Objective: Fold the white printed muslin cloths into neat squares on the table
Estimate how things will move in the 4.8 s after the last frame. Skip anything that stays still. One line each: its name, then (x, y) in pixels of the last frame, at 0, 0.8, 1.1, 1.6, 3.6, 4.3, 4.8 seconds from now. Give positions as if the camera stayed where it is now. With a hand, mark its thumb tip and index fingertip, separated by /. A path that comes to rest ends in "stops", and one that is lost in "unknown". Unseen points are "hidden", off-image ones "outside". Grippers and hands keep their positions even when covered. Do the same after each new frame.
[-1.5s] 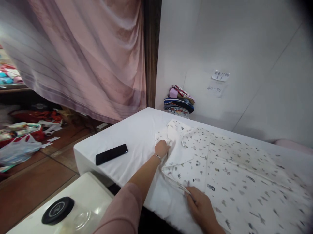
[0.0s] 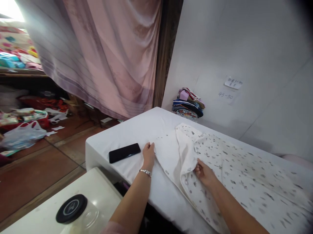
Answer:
white printed muslin cloth: (237, 179) (210, 162) (208, 160) (207, 160) (177, 141) (194, 142) (198, 151)
left hand: (154, 143)/(154, 144) (151, 142)/(153, 144) (149, 142)/(151, 144) (147, 144)/(148, 145) (141, 144)/(139, 149) (134, 145)/(134, 149) (128, 149)/(127, 153)
right hand: (197, 159)/(199, 164) (154, 147)/(152, 146) (153, 148)/(152, 141) (149, 149)/(149, 142) unknown

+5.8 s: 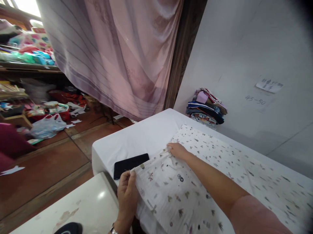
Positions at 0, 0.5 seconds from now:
right hand: (171, 149)/(166, 147) (162, 144)/(159, 140)

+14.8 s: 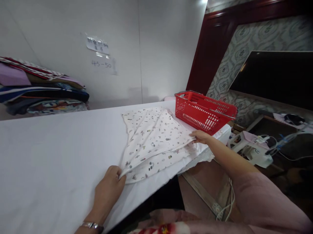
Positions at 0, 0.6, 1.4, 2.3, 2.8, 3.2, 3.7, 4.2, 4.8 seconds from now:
white printed muslin cloth: (156, 140) (155, 138) (154, 138) (133, 153) (108, 48) (104, 127) (107, 143) stops
left hand: (122, 174)/(120, 176) (121, 174)/(118, 179) (121, 174)/(123, 170) (36, 155)/(37, 155) unknown
right hand: (187, 136)/(190, 135) (191, 147)/(194, 148) (192, 146)/(194, 148) (179, 124)/(179, 122) (165, 40)/(166, 29) (150, 125)/(149, 123) (156, 143)/(155, 143) (157, 148)/(155, 147) (128, 162)/(126, 165)

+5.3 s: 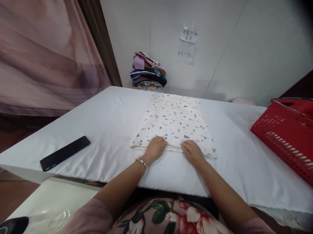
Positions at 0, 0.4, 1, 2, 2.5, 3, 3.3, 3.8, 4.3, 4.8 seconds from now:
left hand: (167, 144)/(167, 145) (163, 146)/(168, 146) (168, 144)/(168, 146) (169, 150)/(169, 147) (164, 147)/(168, 146) (163, 148)/(166, 149) (152, 147)/(156, 146) (134, 148)/(141, 146) (133, 149)/(141, 144) (145, 144)/(148, 146)
right hand: (183, 146)/(180, 146) (184, 147)/(180, 148) (182, 149)/(179, 147) (183, 151)/(179, 148) stops

